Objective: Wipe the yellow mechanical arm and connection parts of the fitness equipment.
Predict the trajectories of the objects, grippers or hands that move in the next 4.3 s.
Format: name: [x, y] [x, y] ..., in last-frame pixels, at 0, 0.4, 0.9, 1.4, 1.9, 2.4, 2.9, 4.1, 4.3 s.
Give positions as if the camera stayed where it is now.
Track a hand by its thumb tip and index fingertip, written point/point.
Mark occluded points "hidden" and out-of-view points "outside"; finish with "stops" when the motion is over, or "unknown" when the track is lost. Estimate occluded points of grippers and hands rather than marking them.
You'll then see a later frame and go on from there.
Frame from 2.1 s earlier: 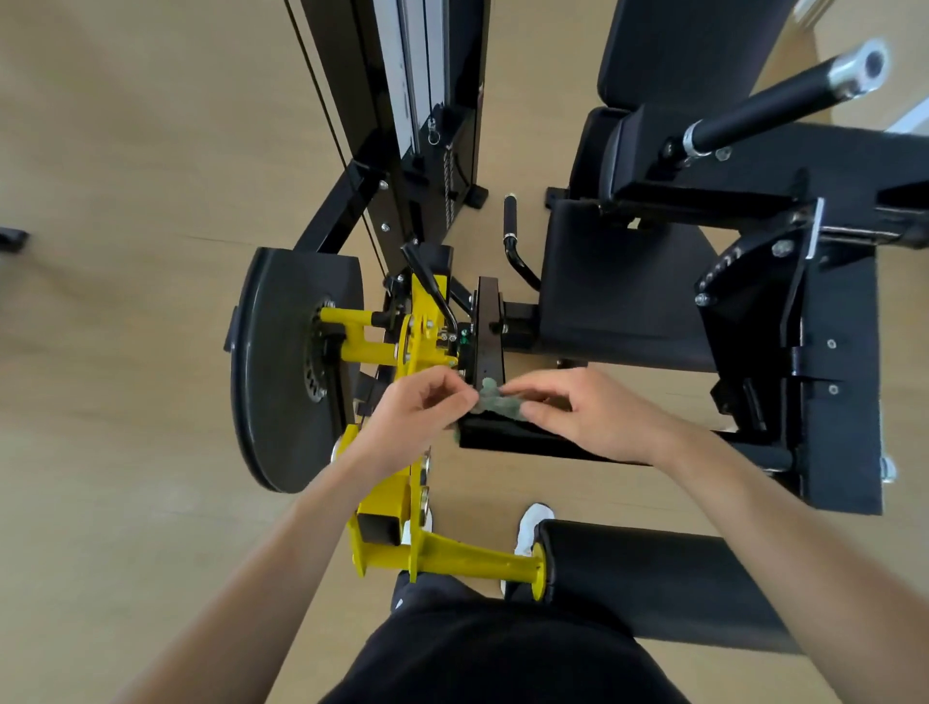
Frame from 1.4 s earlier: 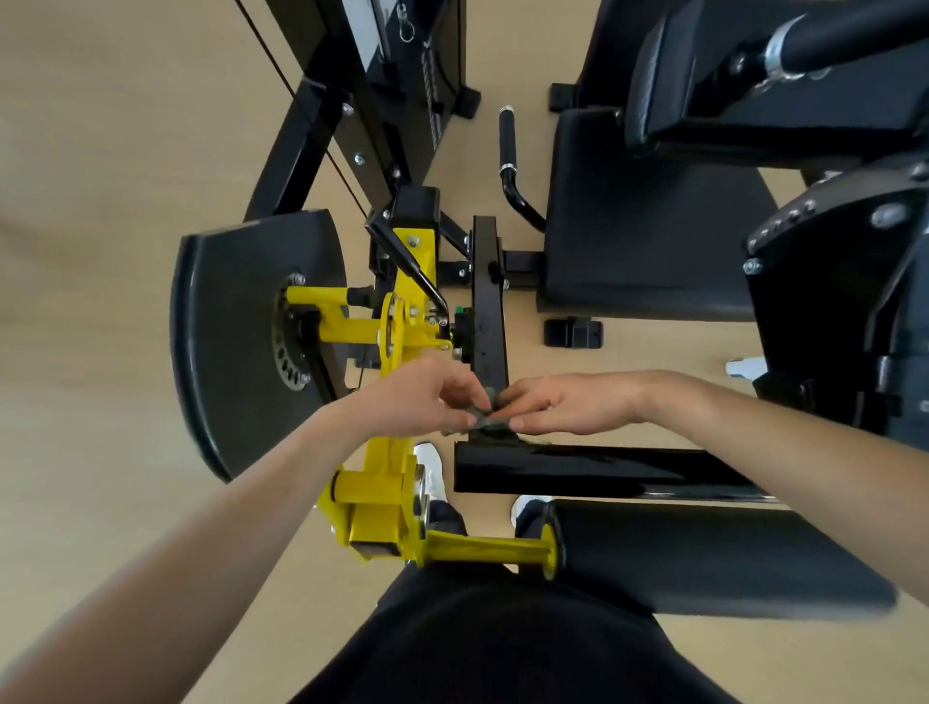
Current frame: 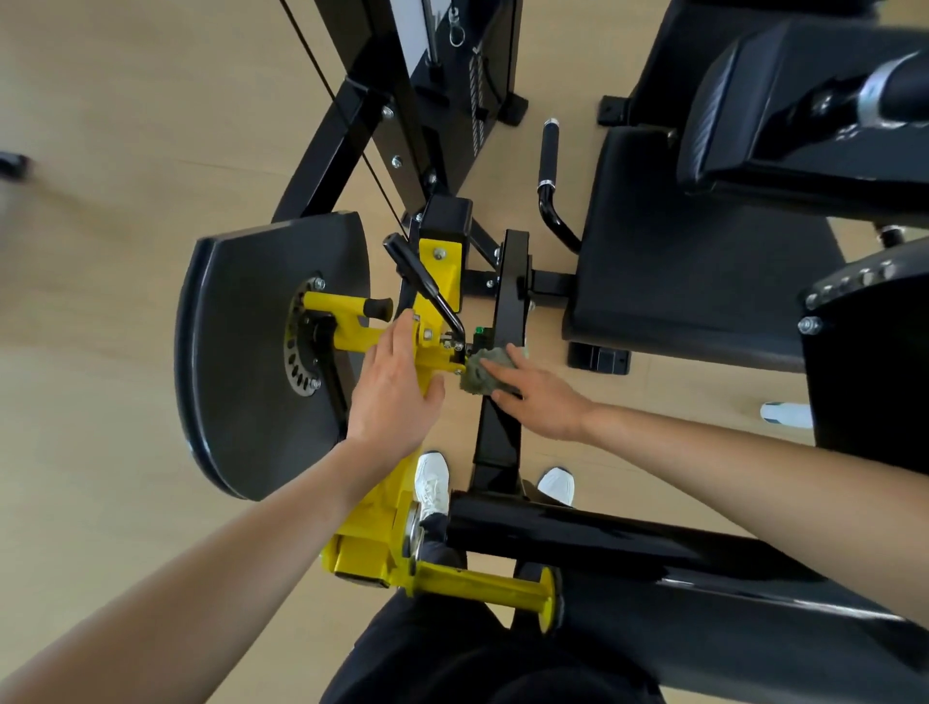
grey-green cleaning cloth: [485, 372] [487, 341] [490, 371] [517, 424] [528, 416] [527, 418] [556, 329] [541, 303] [541, 295]
left hand: [440, 372]/[408, 309] [439, 371]/[407, 308] [440, 374]/[409, 310] [459, 376]/[452, 352] [509, 418]/[505, 411] [522, 418]/[523, 403] [534, 341]/[529, 336] [536, 301]/[531, 296] [535, 292]/[532, 284]
right hand: [490, 394]/[481, 358] [503, 346]/[494, 322] [506, 386]/[490, 359] [529, 439]/[517, 391] [537, 431]/[535, 407] [539, 436]/[534, 414] [579, 344]/[573, 344] [559, 306]/[590, 264] [563, 294]/[589, 252]

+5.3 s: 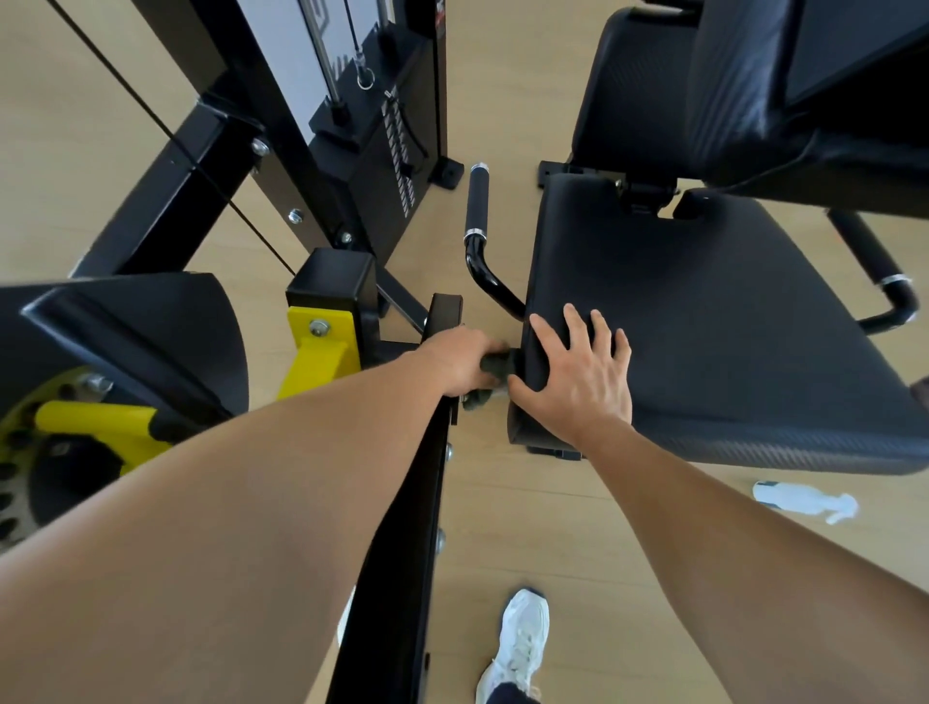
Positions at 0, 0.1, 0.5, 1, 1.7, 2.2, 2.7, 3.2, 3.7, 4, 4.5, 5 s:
grey-green cleaning cloth: [491, 373] [490, 372] [494, 347] [475, 328] [476, 329] [468, 410] [435, 515] [386, 697] [406, 614] [406, 623] [160, 601] [132, 536]
left hand: [500, 379]/[506, 350] [493, 376]/[507, 346] [479, 327]/[451, 322] [485, 318]/[462, 298] [479, 359]/[467, 325] [448, 424]/[431, 409] [411, 545]/[416, 507] outside/[358, 653] [349, 610]/[384, 565] [357, 641]/[362, 553] outside/[5, 555] [79, 581]/[87, 595]
right hand: [509, 374]/[540, 316] [510, 374]/[540, 317] [511, 375]/[538, 318] [514, 376]/[538, 320] [512, 375]/[537, 321] [501, 391]/[533, 319] [447, 565]/[429, 490] outside/[398, 703] [410, 666]/[407, 585] [425, 687]/[402, 591] [290, 620]/[246, 568] [127, 580]/[175, 524]

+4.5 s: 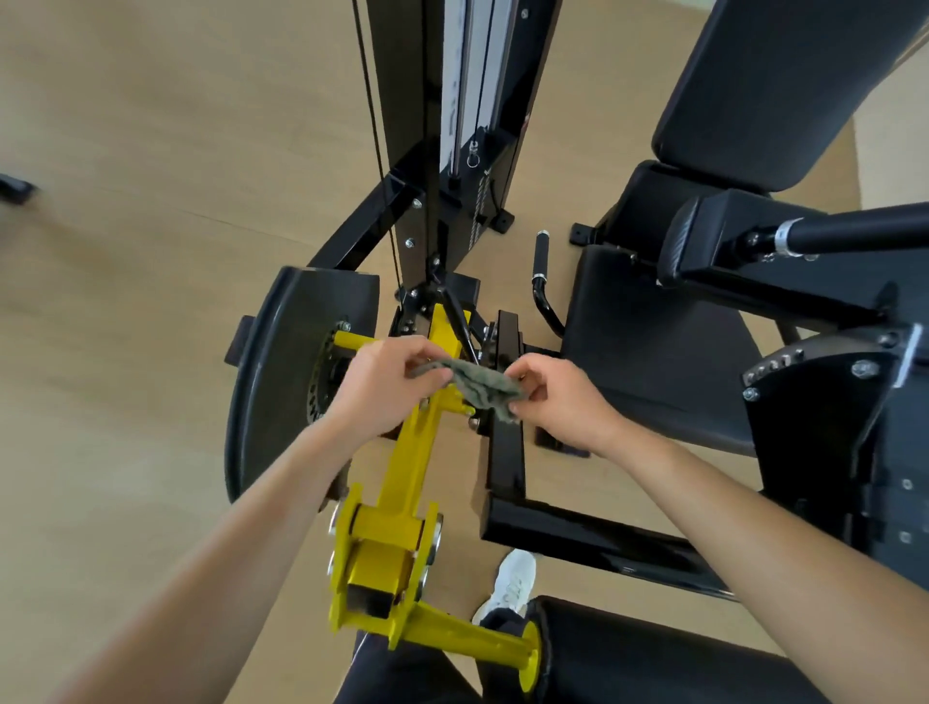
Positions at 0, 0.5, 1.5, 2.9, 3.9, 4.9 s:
grey-green cleaning cloth: [480, 385] [441, 377] [395, 471] [408, 452] [381, 451] [400, 409]
left hand: [447, 369]/[449, 359] [427, 387]/[427, 393] [392, 468]/[406, 458] [388, 476]/[420, 469] [367, 443]/[383, 426] [386, 408]/[398, 388]
right hand: [507, 406]/[498, 385] [436, 393]/[443, 380] [417, 488]/[400, 478] [331, 528]/[376, 515] [321, 519]/[399, 479] [326, 516]/[367, 503]

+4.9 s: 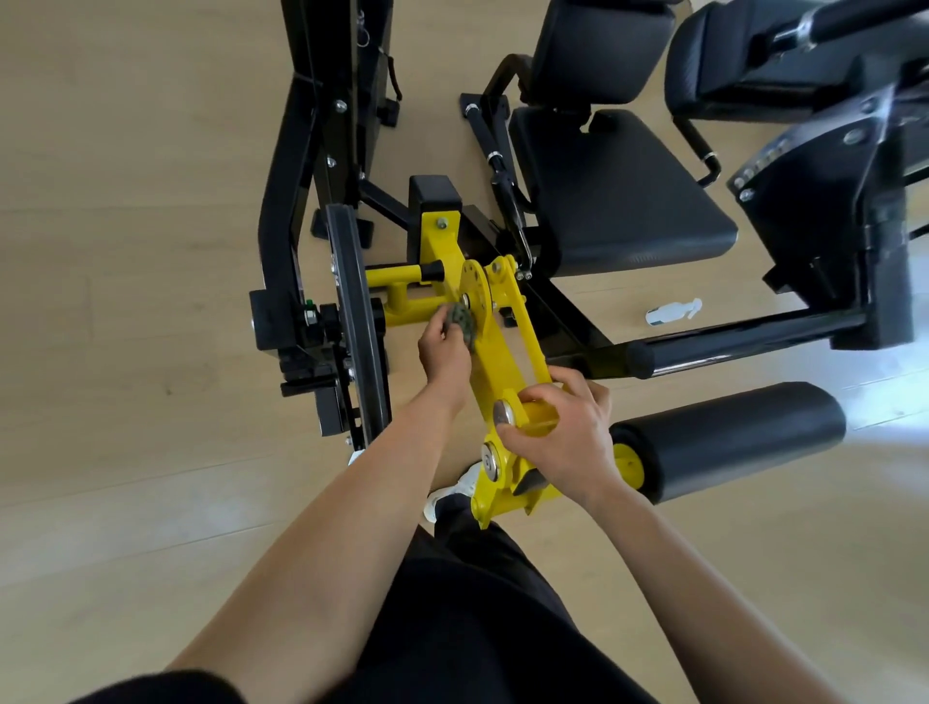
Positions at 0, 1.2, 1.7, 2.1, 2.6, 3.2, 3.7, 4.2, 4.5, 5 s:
grey-green cleaning cloth: [462, 322] [470, 465] [477, 503] [360, 444] [365, 307] [390, 128] [335, 44] [372, 141] [382, 186] [425, 236]
left hand: [451, 327]/[448, 305] [465, 464]/[484, 449] [454, 486]/[474, 477] [389, 408]/[386, 413] [346, 237]/[332, 238] [381, 71]/[399, 66] outside/[369, 9] [376, 136]/[407, 154] [390, 160]/[396, 173] [418, 234]/[422, 229]
right hand: [495, 426]/[517, 401] [499, 432]/[520, 408] [508, 424]/[526, 392] [348, 472]/[379, 426] [433, 315]/[423, 304] [403, 215]/[405, 193] [358, 79]/[357, 64] [390, 173]/[397, 137] [417, 233]/[427, 198] [364, 224]/[357, 269]

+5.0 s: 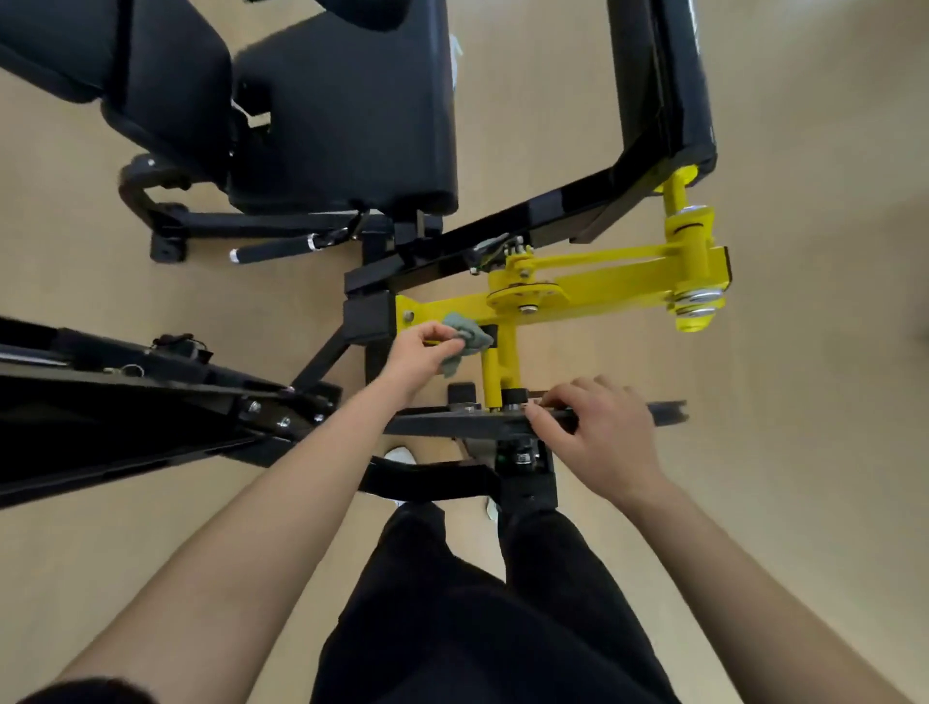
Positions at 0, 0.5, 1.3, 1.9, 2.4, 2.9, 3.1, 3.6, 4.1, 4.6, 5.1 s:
grey-green cleaning cloth: [464, 338] [486, 377] [451, 355] [454, 302] [471, 282] [445, 294] [466, 292] [432, 337] [445, 337] [440, 337] [436, 338]
left hand: [461, 345]/[458, 341] [486, 400]/[476, 395] [454, 361]/[441, 345] [448, 318]/[449, 307] [472, 307]/[472, 289] [450, 285]/[454, 281] [466, 300]/[472, 292] [435, 331]/[434, 333] [448, 337]/[456, 338] [431, 328]/[443, 336] [423, 332]/[434, 336]
right hand: [532, 405]/[547, 415] [540, 390]/[549, 410] [559, 381]/[558, 400] stops

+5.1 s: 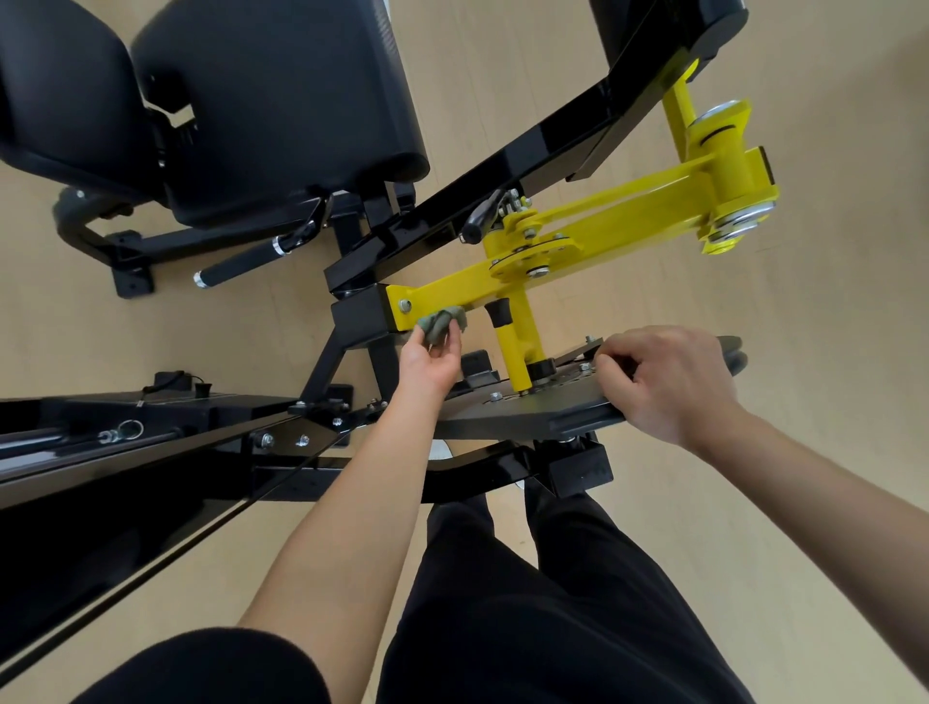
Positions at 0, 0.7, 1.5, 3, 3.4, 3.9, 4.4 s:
grey-green cleaning cloth: [441, 324] [439, 327] [422, 261] [346, 307] [364, 304] [493, 315] [630, 274]
left hand: [427, 321]/[438, 322] [427, 322]/[437, 325] [433, 279]/[431, 270] [337, 322]/[331, 315] [397, 326]/[391, 318] [500, 313]/[489, 297] [603, 309]/[605, 284]
right hand: [608, 353]/[604, 374] [610, 354]/[606, 373] [606, 357]/[603, 373] [611, 357]/[603, 374] [611, 355]/[605, 372] [590, 355]/[573, 330] [643, 268]/[626, 262]

